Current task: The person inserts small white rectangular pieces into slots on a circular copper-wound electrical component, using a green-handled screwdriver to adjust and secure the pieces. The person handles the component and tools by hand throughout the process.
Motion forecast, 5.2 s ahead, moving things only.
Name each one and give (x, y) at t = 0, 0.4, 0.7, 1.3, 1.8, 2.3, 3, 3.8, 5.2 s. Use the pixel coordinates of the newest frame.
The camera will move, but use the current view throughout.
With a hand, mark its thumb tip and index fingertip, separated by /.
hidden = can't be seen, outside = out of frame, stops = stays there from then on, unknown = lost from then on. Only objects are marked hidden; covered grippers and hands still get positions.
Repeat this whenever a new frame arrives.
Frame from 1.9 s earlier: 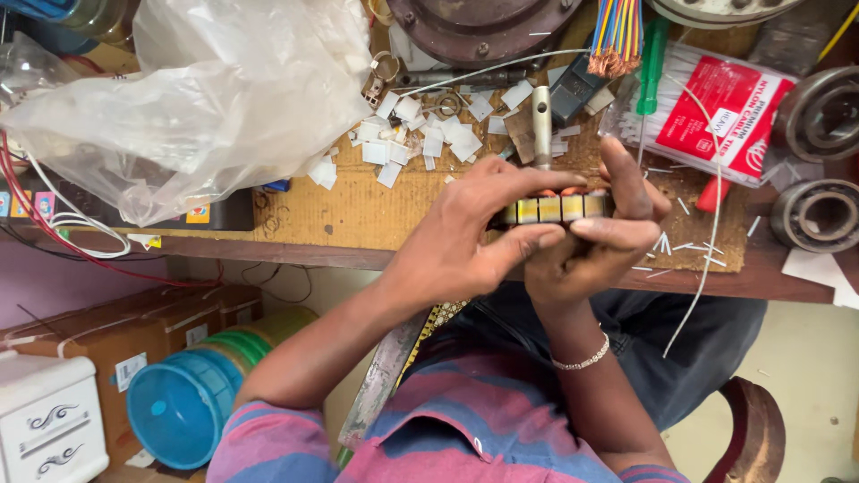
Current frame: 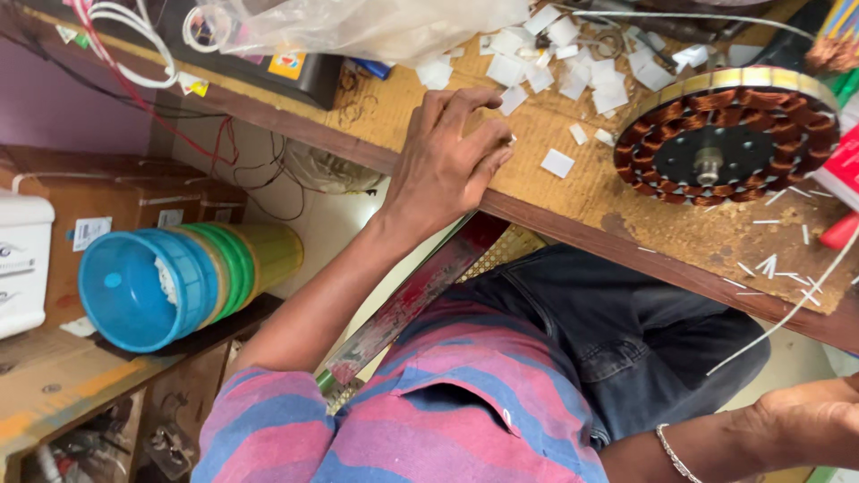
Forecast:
copper-wound circular stator with shaft: (725, 137) (725, 137) (725, 137) (725, 137) (725, 137) (725, 137) (725, 137) (749, 173) (742, 185)
small white rectangular piece: (511, 140) (472, 156) (543, 259) (615, 241) (632, 275) (695, 339) (697, 318) (807, 212) (762, 207)
left hand: (504, 159)/(505, 133) (478, 170)/(469, 151) (518, 262)/(523, 251) (603, 258)/(620, 233) (623, 278)/(634, 271) (690, 350)/(726, 333) (704, 324)/(722, 312) (712, 188)/(764, 120) (711, 214)/(787, 157)

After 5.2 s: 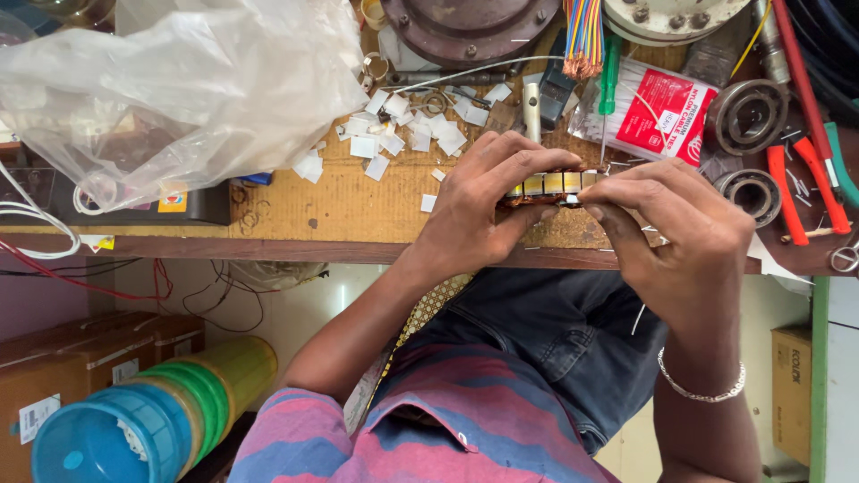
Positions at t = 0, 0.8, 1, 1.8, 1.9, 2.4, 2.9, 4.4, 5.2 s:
copper-wound circular stator with shaft: (550, 188) (547, 197) (543, 197) (559, 189) (566, 187) (558, 183) (553, 185) (549, 181) (540, 205)
small white rectangular piece: (572, 200) (568, 207) (568, 207) (578, 204) (580, 204) (573, 198) (575, 199) hidden (548, 240)
left hand: (552, 211)/(574, 157) (545, 212)/(576, 167) (557, 227)/(573, 167) (559, 210)/(573, 165) (560, 211)/(578, 164) (562, 209)/(574, 159) (561, 211)/(571, 158) (563, 205)/(566, 156) (550, 254)/(535, 188)
right hand: (594, 204)/(596, 185) (584, 215)/(588, 206) (579, 211)/(586, 201) (594, 209)/(607, 194) (595, 201)/(602, 193) (595, 208)/(588, 191) (599, 202)/(593, 189) (570, 198)/(568, 194) (544, 245)/(572, 205)

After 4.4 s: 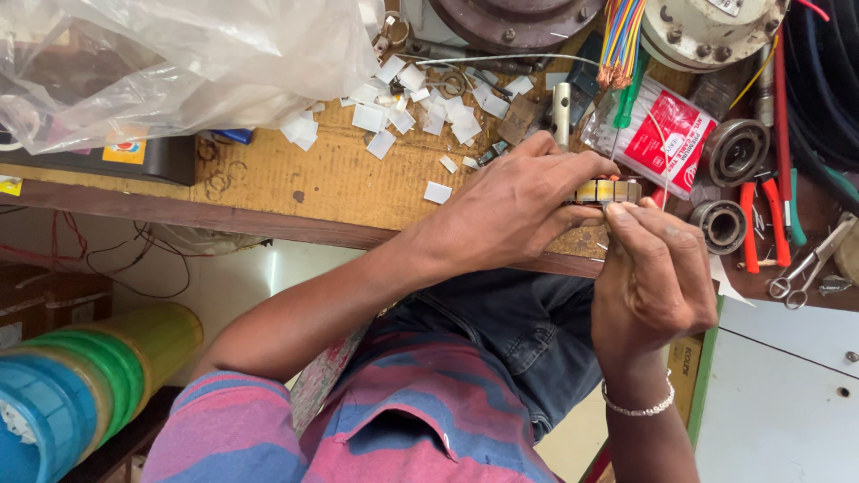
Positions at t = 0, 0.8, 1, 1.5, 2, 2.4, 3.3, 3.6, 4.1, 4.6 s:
copper-wound circular stator with shaft: (597, 192) (579, 221) (576, 224) (578, 226) (584, 223) (592, 224) (588, 225) (592, 228) (589, 228) (620, 215)
small white rectangular piece: hidden (580, 251) (581, 257) (578, 261) (582, 257) (586, 259) (586, 260) (589, 263) (584, 258) (624, 232)
left hand: (599, 217)/(611, 167) (576, 265)/(581, 197) (575, 267)/(574, 206) (574, 264)/(572, 215) (581, 262)/(581, 209) (582, 260)/(583, 210) (586, 263)/(579, 213) (591, 266)/(582, 215) (578, 237)/(578, 206) (619, 188)/(614, 184)
right hand: (607, 211)/(615, 209) (572, 255)/(609, 219) (571, 257)/(610, 220) (571, 255)/(605, 226) (579, 259)/(604, 222) (585, 258)/(611, 219) (586, 257)/(609, 222) (587, 260)/(611, 227) (583, 263)/(605, 212) (618, 236)/(646, 174)

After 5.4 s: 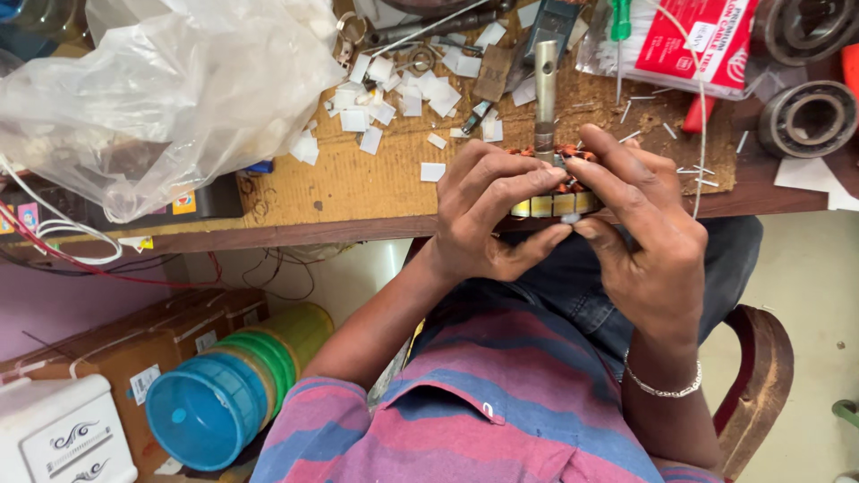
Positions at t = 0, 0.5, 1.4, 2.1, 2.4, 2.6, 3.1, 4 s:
copper-wound circular stator with shaft: (553, 190) (556, 195) (547, 181) (520, 171) (519, 160) (522, 164) (505, 167) (501, 169)
green-handled screwdriver: (620, 27) (620, 27) (620, 27) (757, 42) (749, 193) (704, 174) (632, 162) (639, 188)
left hand: (570, 224)/(553, 171) (575, 233)/(553, 193) (556, 213)/(533, 166) (524, 204)/(501, 147) (520, 186)/(503, 134) (520, 190)/(502, 136) (529, 186)/(523, 127) (524, 192)/(520, 131)
right hand: (559, 220)/(578, 158) (559, 236)/(582, 171) (565, 197)/(585, 151) (680, 89)/(737, 17) (700, 209)/(745, 146) (653, 192)/(698, 137) (572, 192)/(615, 143) (570, 215)/(587, 150)

